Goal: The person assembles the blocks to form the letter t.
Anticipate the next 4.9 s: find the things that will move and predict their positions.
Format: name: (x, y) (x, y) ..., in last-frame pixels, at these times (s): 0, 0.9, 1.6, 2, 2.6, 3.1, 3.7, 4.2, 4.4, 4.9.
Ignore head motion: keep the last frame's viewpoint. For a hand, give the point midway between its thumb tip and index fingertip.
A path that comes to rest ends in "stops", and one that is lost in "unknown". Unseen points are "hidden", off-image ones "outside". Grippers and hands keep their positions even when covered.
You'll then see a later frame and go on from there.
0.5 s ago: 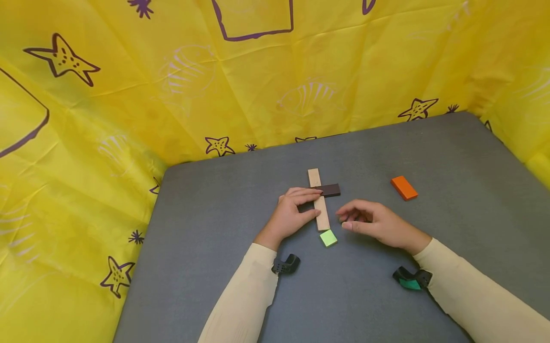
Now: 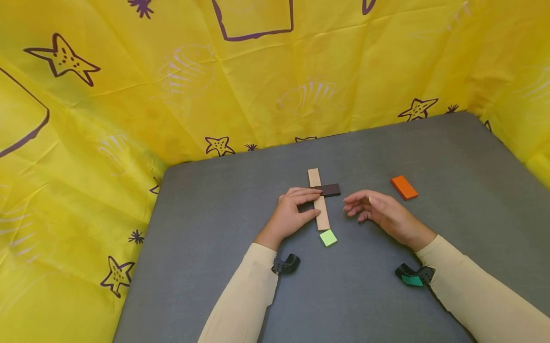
orange rectangular block: (404, 188) (404, 188) (404, 188) (404, 188) (402, 190) (402, 191) (401, 194) (394, 198) (390, 202) (378, 214)
right hand: (354, 200) (404, 186) (420, 176) (409, 182) (403, 188) (403, 192) (400, 195) (392, 200) (387, 204) (375, 216)

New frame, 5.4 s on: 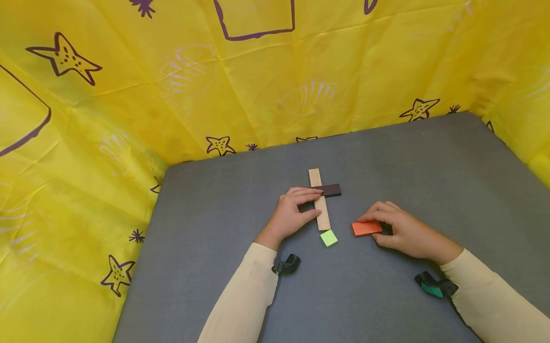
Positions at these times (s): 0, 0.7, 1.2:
orange rectangular block: (367, 228) (356, 242) (355, 244)
right hand: (364, 230) (350, 246) (349, 248)

